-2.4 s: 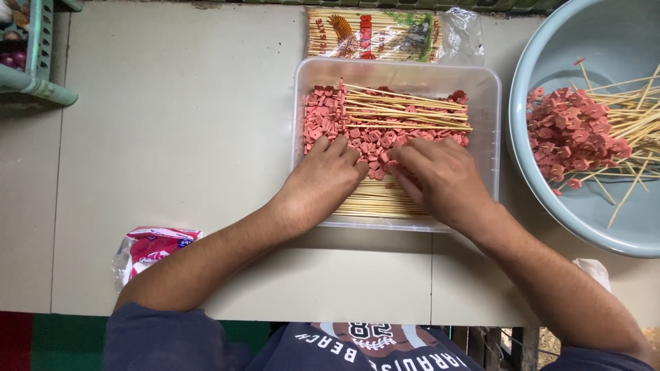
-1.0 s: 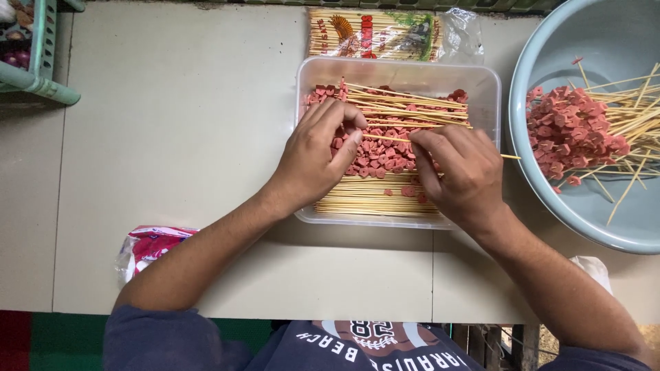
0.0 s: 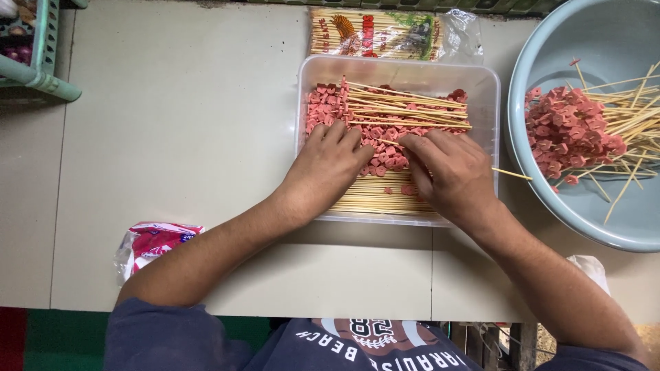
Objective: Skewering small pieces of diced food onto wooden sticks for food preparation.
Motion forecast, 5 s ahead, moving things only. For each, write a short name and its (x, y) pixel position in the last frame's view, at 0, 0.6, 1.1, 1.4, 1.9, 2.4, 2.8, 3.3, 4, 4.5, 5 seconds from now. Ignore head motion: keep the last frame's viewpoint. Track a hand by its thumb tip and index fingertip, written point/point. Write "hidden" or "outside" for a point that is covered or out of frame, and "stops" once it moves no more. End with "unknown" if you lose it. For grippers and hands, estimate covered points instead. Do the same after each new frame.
left hand: (355, 162)/(363, 156) (364, 158)/(365, 149) (368, 149)/(370, 140) (367, 145)/(371, 136) (372, 143)/(373, 134) (375, 143)/(374, 140) (376, 146)/(373, 142) (374, 148)/(373, 143) (372, 150)/(372, 144) (371, 151)/(372, 144) (372, 147)/(374, 139)

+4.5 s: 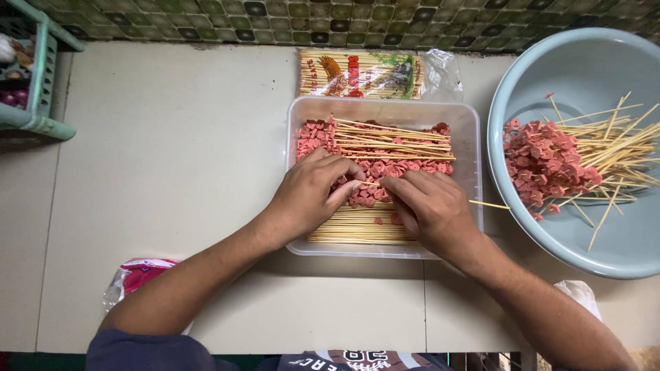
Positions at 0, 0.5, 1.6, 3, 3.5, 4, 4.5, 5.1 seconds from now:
thin bamboo skewer: (434, 195) (434, 193) (399, 156) hidden hidden hidden hidden hidden
left hand: (358, 187)/(359, 180) (358, 184)/(360, 175) (341, 162)/(348, 140) (349, 217)/(348, 199) (342, 217)/(345, 198) (341, 219)/(347, 196) (340, 216)/(342, 201) (339, 214)/(339, 203)
right hand: (394, 193)/(386, 188) (393, 186)/(387, 181) (407, 155)/(401, 147) (380, 225)/(379, 217) (381, 223)/(383, 217) (379, 221)/(382, 216) stops

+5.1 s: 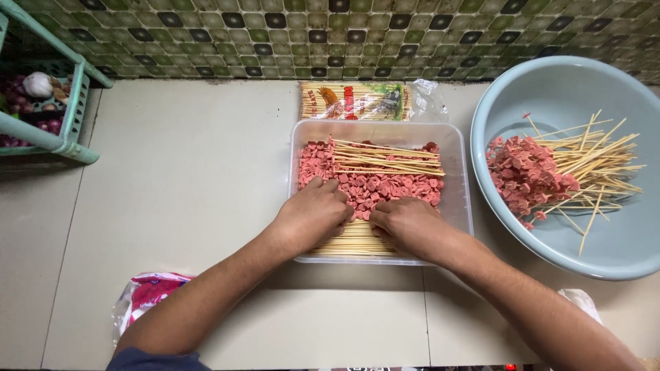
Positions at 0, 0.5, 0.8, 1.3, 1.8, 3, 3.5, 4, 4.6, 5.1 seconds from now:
left hand: (339, 228)/(339, 218) (340, 227)/(344, 213) (341, 219)/(341, 212) (341, 219)/(341, 211) (340, 219)/(341, 214) (343, 227)/(342, 218) (355, 218)/(350, 207) (355, 194)/(352, 188) (337, 192)/(341, 191) (353, 187)/(359, 174)
right hand: (379, 231)/(378, 226) (378, 232)/(380, 228) (378, 231)/(381, 228) (377, 231)/(380, 227) (378, 232)/(377, 227) (377, 236)/(380, 228) (379, 224)/(377, 218) (387, 193)/(378, 187) (385, 198)/(379, 193) (390, 195)/(384, 189)

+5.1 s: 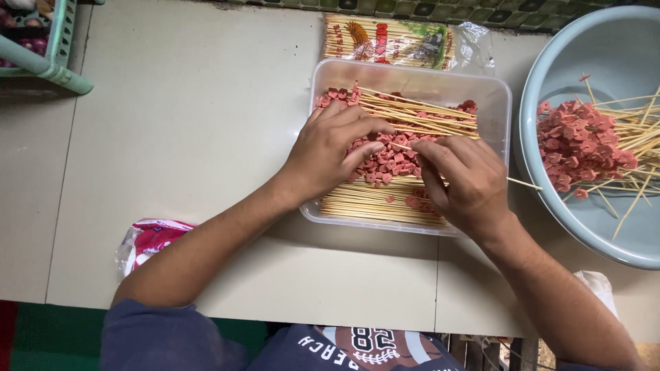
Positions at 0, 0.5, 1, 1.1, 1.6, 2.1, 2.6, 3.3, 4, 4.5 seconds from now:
thin bamboo skewer: (464, 165) (463, 165) (458, 167) (458, 166) (460, 166) (418, 130) (412, 125) (413, 127) (413, 130) (416, 132)
small pink sausage slice: (379, 141) (386, 145) (384, 155) (386, 154) (387, 151) (355, 118) hidden hidden hidden hidden
left hand: (382, 144)/(390, 129) (386, 149)/(393, 135) (391, 169)/(389, 144) (392, 172)/(389, 144) (384, 158)/(380, 148) (350, 110)/(348, 106) (349, 117)/(344, 113) (347, 119)/(342, 114) (346, 118)/(343, 110) (372, 176)/(374, 163)
right hand: (422, 156)/(418, 149) (417, 158)/(412, 150) (412, 161)/(406, 158) (412, 160)/(407, 157) (413, 159)/(407, 155) (445, 131)/(434, 123) (431, 134)/(423, 115) (424, 140)/(418, 121) (427, 135)/(421, 118) (404, 183)/(399, 174)

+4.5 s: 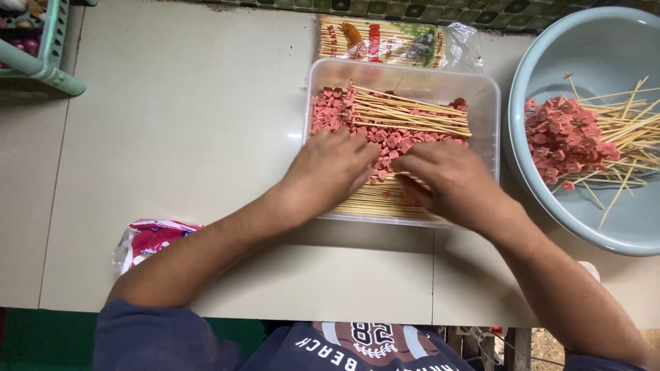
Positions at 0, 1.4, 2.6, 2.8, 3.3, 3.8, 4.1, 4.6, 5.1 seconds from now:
thin bamboo skewer: hidden hidden hidden hidden (440, 152) (449, 164) (454, 164) (444, 167) (420, 148)
left hand: (368, 173)/(370, 160) (350, 181)/(351, 181) (347, 183)/(350, 181) (353, 183)/(354, 174) (358, 135)/(358, 129) (368, 160)/(364, 152) (356, 162)/(355, 151) (372, 176)/(368, 156) (360, 119)/(367, 102)
right hand: (400, 178)/(396, 170) (392, 200)/(386, 191) (393, 200)/(390, 192) (390, 194)/(390, 185) (415, 151)/(409, 145) (402, 162)/(398, 157) (407, 158)/(403, 153) (399, 168)/(390, 166) (421, 156)/(400, 148)

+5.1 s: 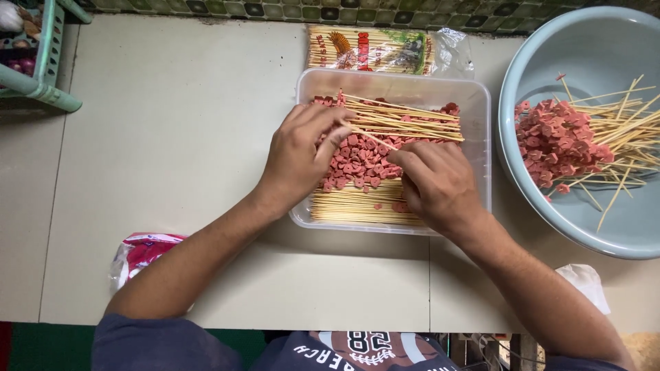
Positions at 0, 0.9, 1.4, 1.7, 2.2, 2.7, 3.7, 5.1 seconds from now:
thin bamboo skewer: (408, 157) (416, 156) (416, 159) (418, 159) (417, 159) (416, 158) (423, 151) (401, 130)
left hand: (347, 129)/(354, 112) (346, 171)/(347, 158) (348, 165)/(353, 160) (353, 162)/(352, 156) (343, 128)/(349, 122) (346, 132)/(351, 125) (347, 136)/(349, 134) (329, 120)/(327, 117)
right hand: (410, 164)/(389, 157) (412, 155)/(397, 139) (402, 160)/(388, 142) (408, 161)/(396, 146) (409, 160)/(397, 145) (407, 158)/(395, 143) (413, 154)/(405, 145) (407, 147)/(393, 123)

